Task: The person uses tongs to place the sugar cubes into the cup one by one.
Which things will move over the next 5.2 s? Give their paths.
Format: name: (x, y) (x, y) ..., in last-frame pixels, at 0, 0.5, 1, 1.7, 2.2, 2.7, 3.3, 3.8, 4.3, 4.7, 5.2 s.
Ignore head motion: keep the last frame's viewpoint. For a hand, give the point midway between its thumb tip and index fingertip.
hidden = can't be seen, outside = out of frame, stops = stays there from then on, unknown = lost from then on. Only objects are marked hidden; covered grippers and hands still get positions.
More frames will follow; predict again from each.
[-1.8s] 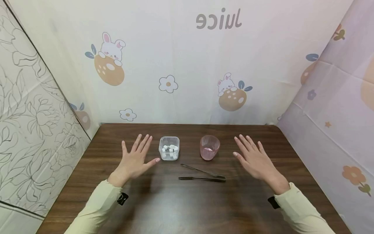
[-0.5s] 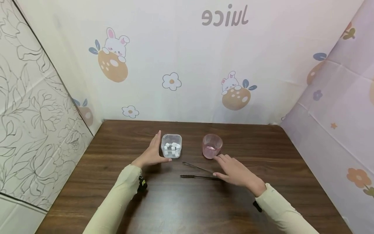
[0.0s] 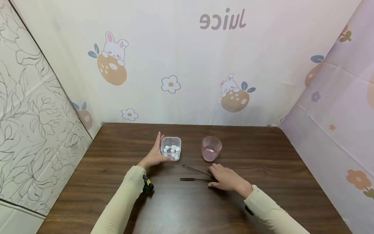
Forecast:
metal tongs: (202, 176) (202, 176) (200, 174) (200, 163) (198, 150) (192, 142) (183, 141) (178, 144) (177, 145) (182, 142) (187, 140)
right hand: (215, 179) (216, 180) (215, 179) (216, 167) (211, 151) (204, 144) (199, 142) (194, 140) (193, 140) (196, 143) (201, 142)

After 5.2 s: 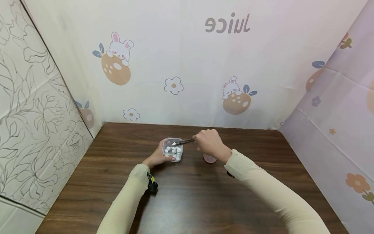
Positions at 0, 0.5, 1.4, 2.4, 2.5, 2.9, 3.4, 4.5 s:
metal tongs: (190, 140) (199, 140) (219, 142) (228, 146) (227, 147) (224, 147) (223, 148) (225, 142)
white sugar cube: (174, 144) (182, 141) (200, 140) (211, 145) (210, 146) (208, 148) (209, 151) (212, 152)
right hand: (203, 143) (211, 141) (233, 143) (241, 147) (240, 147) (236, 148) (234, 150) (238, 142)

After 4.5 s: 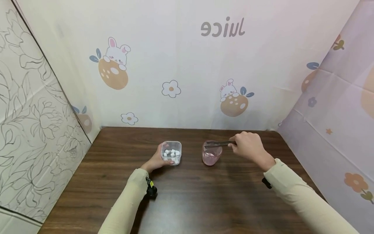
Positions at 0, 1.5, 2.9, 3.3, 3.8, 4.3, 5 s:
metal tongs: (223, 144) (189, 146) (178, 148) (178, 148) (181, 147) (186, 139) (204, 132)
white sugar cube: hidden hidden hidden hidden (168, 149) (171, 141) (185, 134)
right hand: (236, 144) (199, 146) (191, 150) (192, 151) (195, 150) (200, 141) (218, 136)

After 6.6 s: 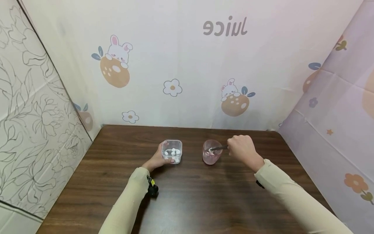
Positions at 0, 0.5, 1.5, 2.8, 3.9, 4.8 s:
metal tongs: (223, 148) (220, 149) (222, 147) (195, 144) (180, 151) (178, 151)
right hand: (239, 149) (235, 150) (240, 148) (206, 145) (193, 154) (192, 154)

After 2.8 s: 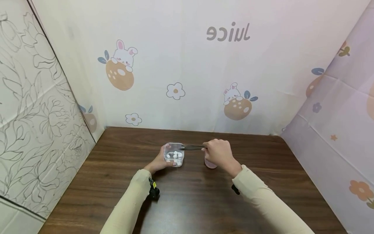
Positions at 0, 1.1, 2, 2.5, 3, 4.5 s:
metal tongs: (198, 147) (182, 154) (180, 154) (183, 151) (188, 147) (230, 148)
white sugar cube: hidden hidden (169, 156) (169, 153) (172, 149) (213, 147)
right hand: (208, 148) (195, 156) (194, 157) (196, 154) (200, 151) (244, 153)

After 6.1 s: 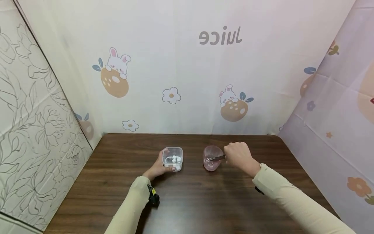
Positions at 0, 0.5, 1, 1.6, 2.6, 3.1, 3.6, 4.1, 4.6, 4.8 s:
metal tongs: (221, 157) (221, 153) (213, 145) (191, 151) (179, 158) (178, 158) (179, 156) (184, 153) (193, 149) (197, 148)
white sugar cube: hidden hidden hidden hidden hidden hidden (169, 159) (170, 157) (178, 152) (182, 150)
right hand: (234, 159) (235, 154) (228, 148) (202, 151) (192, 158) (191, 158) (193, 158) (196, 153) (205, 149) (210, 148)

